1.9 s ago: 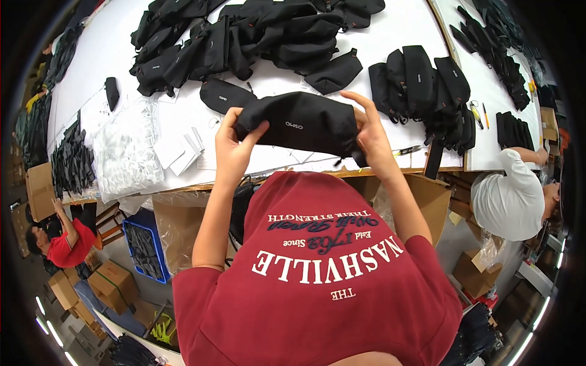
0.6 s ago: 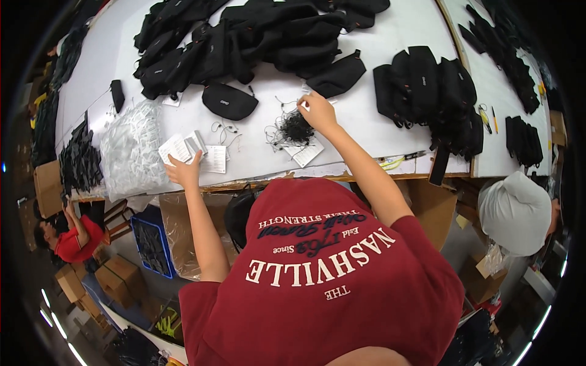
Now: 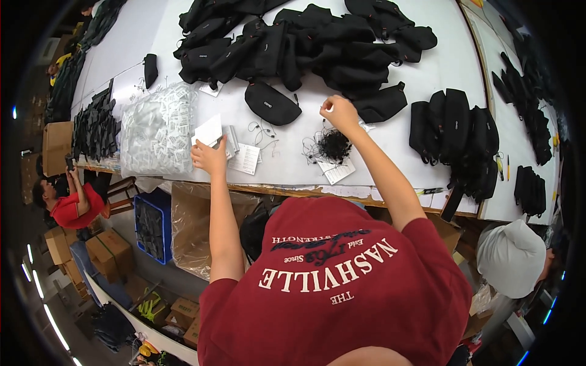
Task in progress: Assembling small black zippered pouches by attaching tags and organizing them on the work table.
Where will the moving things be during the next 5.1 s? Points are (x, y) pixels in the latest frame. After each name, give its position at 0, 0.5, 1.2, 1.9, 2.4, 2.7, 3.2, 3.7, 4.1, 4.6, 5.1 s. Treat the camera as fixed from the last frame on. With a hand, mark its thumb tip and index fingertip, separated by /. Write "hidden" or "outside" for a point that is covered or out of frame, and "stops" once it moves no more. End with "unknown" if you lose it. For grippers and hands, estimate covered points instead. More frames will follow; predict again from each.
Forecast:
black zippered pouch: (272, 103) (272, 103) (272, 103) (272, 103) (272, 103) (272, 103) (272, 103) (272, 103) (272, 110) (290, 117) (315, 155)
black and white hang tag cards: (209, 130) (215, 127) (203, 133) (212, 143) (209, 136) (281, 134) (321, 153) (333, 152) (338, 123) (334, 142) (330, 163)
thin black tag string: (325, 114) (388, 109) hidden hidden (362, 145) (325, 142) (337, 140) (337, 141) (343, 129) (341, 139) (329, 163)
left hand: (227, 137)/(195, 140) (220, 134)/(207, 141) (204, 140)/(192, 143) (212, 149)/(200, 153) (209, 137)/(201, 131) (293, 136)/(283, 125) (324, 152)/(321, 151) (329, 142)/(330, 145) (251, 83)/(237, 84) (281, 112)/(275, 106) (316, 162)/(320, 154)
right hand: (326, 110)/(328, 108) (389, 101)/(389, 103) (381, 113)/(381, 115) (378, 122)/(378, 124) (363, 132)/(363, 131) (329, 147)/(331, 144) (340, 145)/(342, 141) (340, 147)/(339, 149) (343, 131)/(341, 134) (343, 143)/(341, 143) (335, 168)/(334, 165)

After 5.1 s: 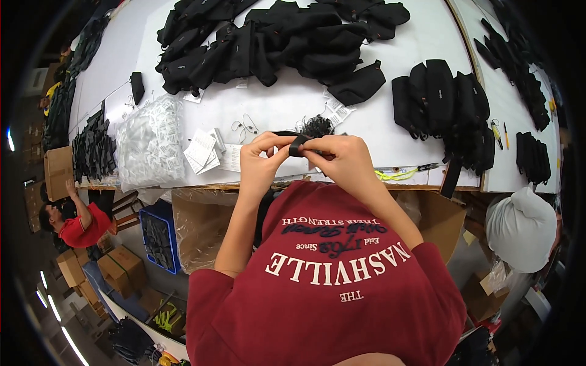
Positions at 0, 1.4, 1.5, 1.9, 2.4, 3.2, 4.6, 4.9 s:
black zippered pouch: (286, 141) (313, 178) (314, 177) (316, 181) (313, 166) (322, 173) (306, 193) (300, 196)
black and white hang tag cards: (300, 146) (307, 144) (302, 143) (317, 155) (327, 204) (373, 222) (392, 108) (313, 129)
thin black tag string: (301, 147) (319, 166) (318, 167) (317, 174) (322, 188) hidden (361, 149) hidden
left hand: (289, 148)/(292, 140) (309, 170)/(311, 171) (306, 170)/(308, 173) (308, 174)/(308, 175) (323, 191)/(320, 188) (313, 185)/(318, 175) (293, 200)/(294, 197) (290, 207)/(289, 204)
right hand: (306, 151)/(305, 148) (326, 160)/(322, 154) (326, 163)/(324, 156) (323, 172)/(325, 163) (325, 184)/(321, 176) (343, 164)/(332, 161) (405, 113)/(388, 120) (321, 126)/(311, 139)

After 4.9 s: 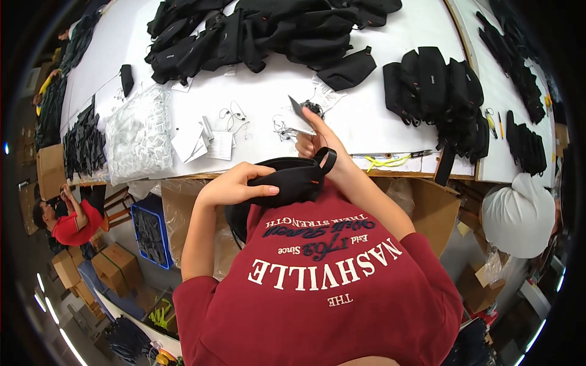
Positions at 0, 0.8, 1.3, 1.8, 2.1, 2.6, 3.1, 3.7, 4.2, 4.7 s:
black zippered pouch: (288, 181) (262, 172) (330, 145) (375, 120) (336, 86) (296, 108) (286, 122) (203, 168) (237, 103) (283, 112)
black and white hang tag cards: (300, 112) (278, 116) hidden hidden hidden (310, 122) hidden hidden hidden hidden
small white packet: hidden hidden (322, 85) (336, 87) hidden hidden hidden hidden hidden hidden
left hand: (277, 192)/(277, 189) (271, 163)/(267, 151) (323, 100)/(316, 99) (339, 95)/(336, 89) (318, 108)/(299, 74) (259, 75)/(274, 74) (276, 75)/(290, 75) (283, 68)/(292, 70) (228, 47)/(240, 40) (270, 129)/(266, 121)
right hand: (309, 108)/(299, 123) (294, 130)/(305, 129) (341, 175)/(352, 175) (373, 159)/(378, 158) (349, 148)/(350, 138) (354, 143)/(360, 155) (324, 137)/(339, 129) (322, 113)/(323, 104) (323, 141)/(322, 120) (381, 107)/(352, 100)

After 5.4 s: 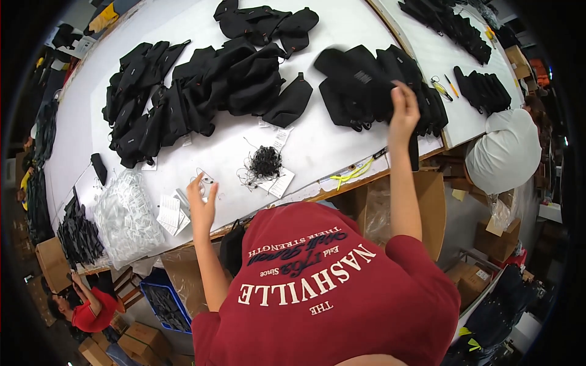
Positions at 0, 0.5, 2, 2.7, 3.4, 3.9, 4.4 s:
black zippered pouch: (359, 77) (407, 59) stops
black and white hang tag cards: (169, 214) (169, 214) (237, 230) (207, 201) (242, 199) (260, 162) (257, 164)
thin black tag string: hidden hidden (253, 134) (227, 170) (244, 172) (274, 145) (272, 146)
left hand: (215, 189)/(201, 176) (198, 207)/(177, 206) (246, 230)/(248, 224) (227, 190)/(221, 172) (242, 174)/(243, 172) (200, 84)/(193, 78) (202, 78)/(196, 75)
right hand: (393, 90)/(392, 85) (417, 77)/(424, 65) (251, 131)/(254, 132) (232, 179)/(235, 174) (245, 172)/(250, 177) (276, 144)/(276, 152) (275, 144)/(274, 152)

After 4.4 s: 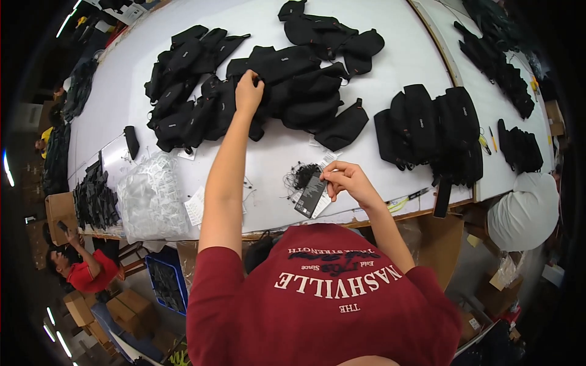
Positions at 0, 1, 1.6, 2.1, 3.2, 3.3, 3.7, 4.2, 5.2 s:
black zippered pouch: (263, 89) (285, 180) (319, 230) (319, 203) (310, 223) (314, 229) (304, 246) (288, 242) (274, 260)
black and white hang tag cards: (312, 195) (309, 216) (331, 190) (345, 190) (338, 257) (342, 271) (348, 258) (352, 253) (319, 247)
thin black tag string: (324, 174) (306, 194) (331, 212) (324, 201) (321, 227) (326, 223) (347, 223) (356, 218) hidden
left hand: (261, 80)/(256, 75) (294, 194)/(293, 190) (319, 214)/(319, 209) (311, 208)/(315, 209) (321, 212)/(319, 201) (320, 214)/(327, 213) (301, 238)/(309, 223) (271, 247)/(271, 241) (262, 281)/(267, 257)
right hand: (328, 174)/(324, 180) (313, 201)/(312, 192) (345, 212)/(347, 195) (329, 201)/(341, 196) (325, 230)/(331, 230) (332, 227)/(334, 228) (360, 196)/(350, 213) (372, 182)/(366, 208) (323, 256)/(310, 230)

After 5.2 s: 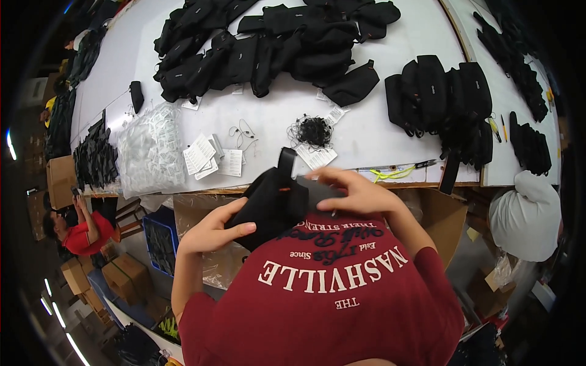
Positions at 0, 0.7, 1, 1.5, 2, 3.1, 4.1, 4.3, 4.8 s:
black zippered pouch: (268, 207) (303, 188) (305, 176) (348, 167) (340, 150) (286, 108) (285, 121) (311, 152) (318, 173)
black and white hang tag cards: (318, 195) (351, 111) (367, 109) (382, 110) hidden hidden hidden hidden hidden
left hand: (252, 227)/(261, 204) (293, 204)/(288, 201) (294, 192)/(289, 187) (329, 179)/(328, 172) (330, 122)/(328, 125) (273, 115)/(292, 108) (278, 119)/(293, 111) (303, 143)/(314, 132) (303, 118)/(315, 109)
right hand: (322, 205)/(309, 176) (362, 105)/(348, 118) (373, 101)/(364, 112) (389, 102)/(380, 115) (349, 160)/(348, 158) (316, 141)/(319, 129) (328, 138)/(328, 127) (326, 112)/(331, 94) (326, 125)/(332, 120)

